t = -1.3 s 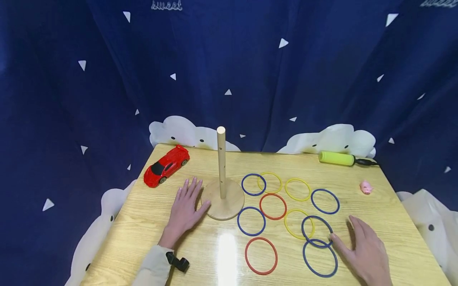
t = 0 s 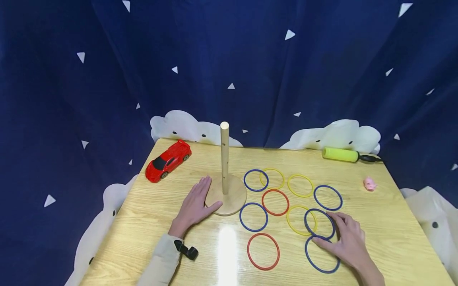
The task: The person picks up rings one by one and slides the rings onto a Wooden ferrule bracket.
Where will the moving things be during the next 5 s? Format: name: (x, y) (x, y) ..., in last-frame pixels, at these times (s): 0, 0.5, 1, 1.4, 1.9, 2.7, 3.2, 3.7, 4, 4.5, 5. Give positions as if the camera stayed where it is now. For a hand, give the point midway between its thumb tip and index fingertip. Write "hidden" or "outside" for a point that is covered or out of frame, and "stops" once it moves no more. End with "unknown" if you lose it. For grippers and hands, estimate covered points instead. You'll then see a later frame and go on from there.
blue plastic ring: (319, 224) (317, 223) (319, 223) (315, 214) (307, 198) (287, 158) (275, 127) (245, 116) (233, 129) (228, 157) (227, 182)
right hand: (322, 225) (318, 224) (320, 224) (316, 216) (308, 201) (290, 161) (278, 131) (249, 122) (237, 133) (231, 159) (230, 181)

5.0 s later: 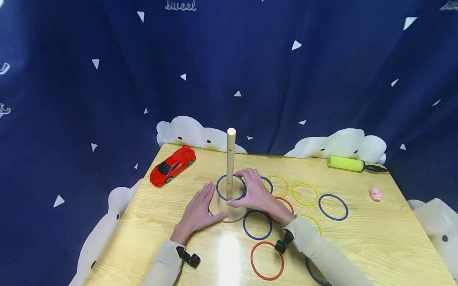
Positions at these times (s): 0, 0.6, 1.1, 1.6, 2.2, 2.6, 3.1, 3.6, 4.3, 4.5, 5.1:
right hand: (234, 187) (233, 196) (235, 191) (252, 190) (285, 195) (306, 198) (332, 204) (337, 208) stops

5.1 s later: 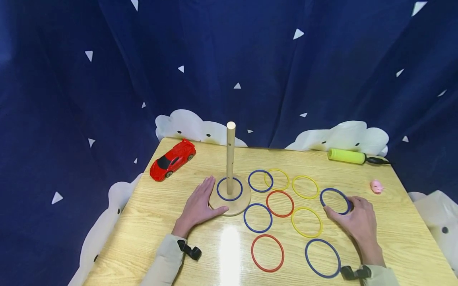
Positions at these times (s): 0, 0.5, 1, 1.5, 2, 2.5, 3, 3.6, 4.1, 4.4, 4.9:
blue plastic ring: (335, 202) (332, 192) (314, 178) (294, 157) (272, 132) (247, 127) (239, 143) (235, 173) (235, 187) (236, 191) (238, 193)
right hand: (338, 205) (336, 195) (320, 181) (300, 158) (278, 134) (254, 128) (245, 145) (240, 172) (239, 187) (239, 191) (242, 194)

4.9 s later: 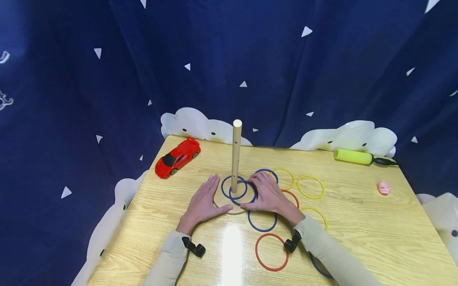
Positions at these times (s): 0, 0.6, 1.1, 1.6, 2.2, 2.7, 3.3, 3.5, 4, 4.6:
blue plastic ring: (328, 259) (328, 259) (328, 259) (328, 259) (328, 258) (328, 258) (326, 248) (320, 233) (297, 193) (274, 144)
right hand: (247, 193) (272, 204) (301, 223) (325, 246) (327, 259) (330, 260) (327, 250) (324, 236) (301, 194) (280, 145)

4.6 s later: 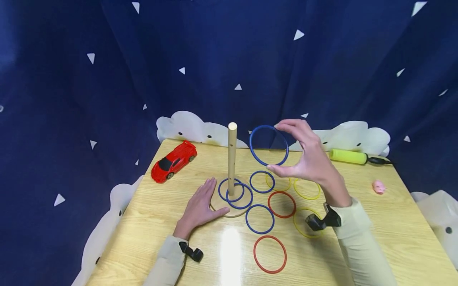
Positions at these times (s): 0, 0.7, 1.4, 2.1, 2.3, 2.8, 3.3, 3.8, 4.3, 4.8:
blue plastic ring: (269, 145) (240, 135) (235, 176) (234, 185) stops
right hand: (275, 147) (245, 137) (239, 175) (241, 184) (247, 185) (271, 192) (292, 203) (303, 214) (310, 222) (312, 225)

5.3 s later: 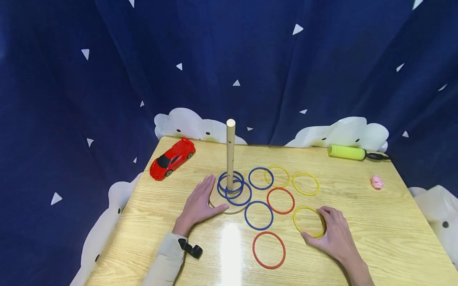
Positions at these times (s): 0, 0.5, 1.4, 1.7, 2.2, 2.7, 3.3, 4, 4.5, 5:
yellow plastic ring: (308, 222) (307, 220) (288, 169) (277, 145) (249, 123) (236, 151) (231, 184) (226, 189) stops
right hand: (311, 223) (309, 221) (293, 169) (281, 146) (254, 126) (241, 152) (233, 183) (229, 190) (248, 193) (256, 210)

